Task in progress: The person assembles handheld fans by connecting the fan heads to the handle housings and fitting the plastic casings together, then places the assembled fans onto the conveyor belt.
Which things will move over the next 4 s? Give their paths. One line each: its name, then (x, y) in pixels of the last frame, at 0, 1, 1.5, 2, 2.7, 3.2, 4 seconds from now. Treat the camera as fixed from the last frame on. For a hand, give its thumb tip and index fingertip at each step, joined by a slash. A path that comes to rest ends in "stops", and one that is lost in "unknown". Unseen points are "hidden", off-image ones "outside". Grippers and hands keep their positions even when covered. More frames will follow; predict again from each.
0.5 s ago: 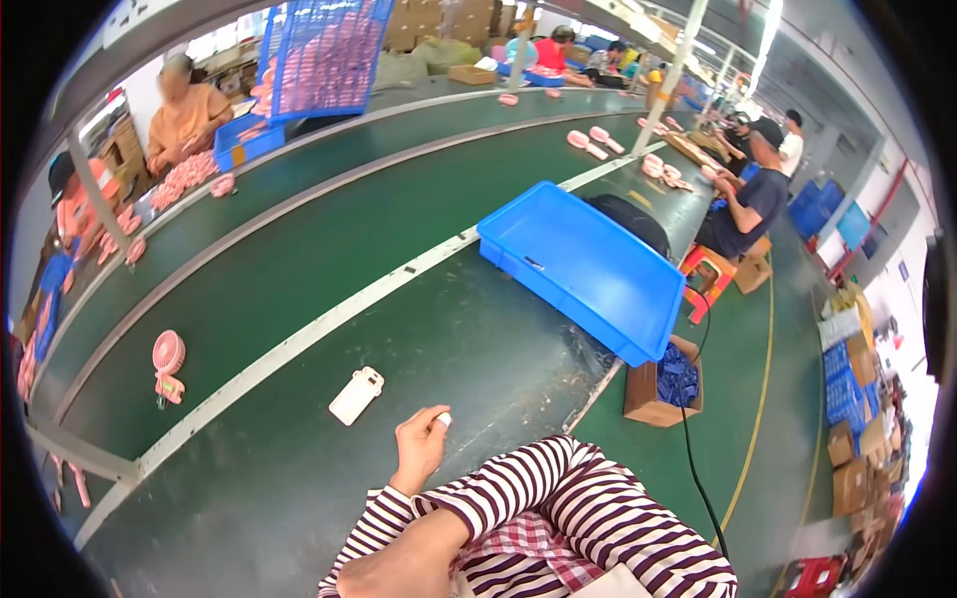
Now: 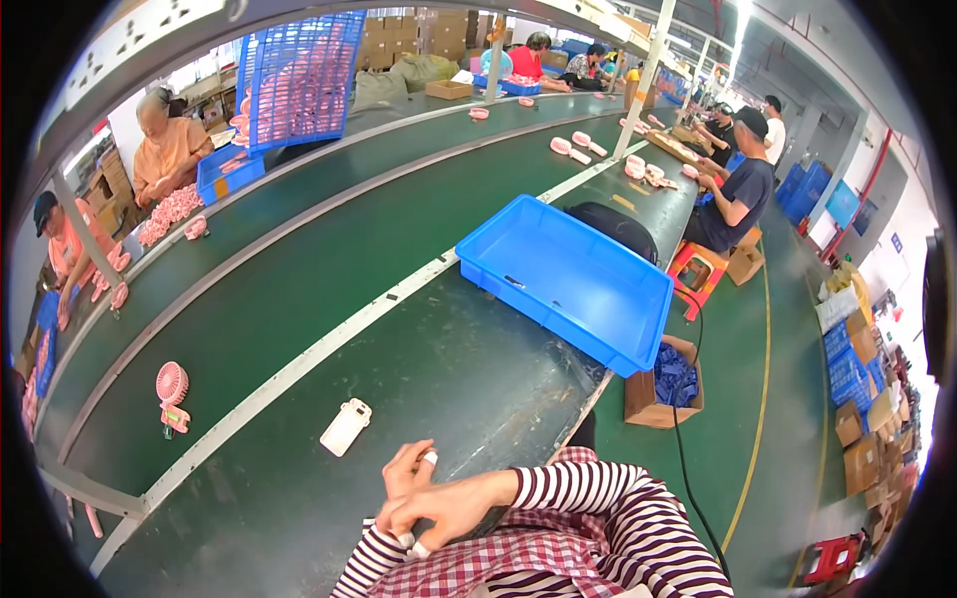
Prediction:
black waist bag: (616, 229) (616, 229) (603, 235) (604, 239) (602, 240) (606, 240) (736, 371)
pink fan handle casing: hidden (476, 281) (476, 281) (476, 281) (459, 284) (446, 287) hidden
left hand: (431, 457)/(432, 443) (426, 483)/(388, 467) (402, 500)/(370, 483) (503, 413)/(475, 405) (489, 311)/(472, 303) (482, 290)/(473, 286) (522, 335)/(511, 335)
right hand: (421, 546)/(407, 539) (538, 435)/(520, 414) (610, 246)/(616, 225) (608, 232)/(614, 234) (613, 237)/(618, 239) (615, 234)/(619, 233) (751, 374)/(757, 378)

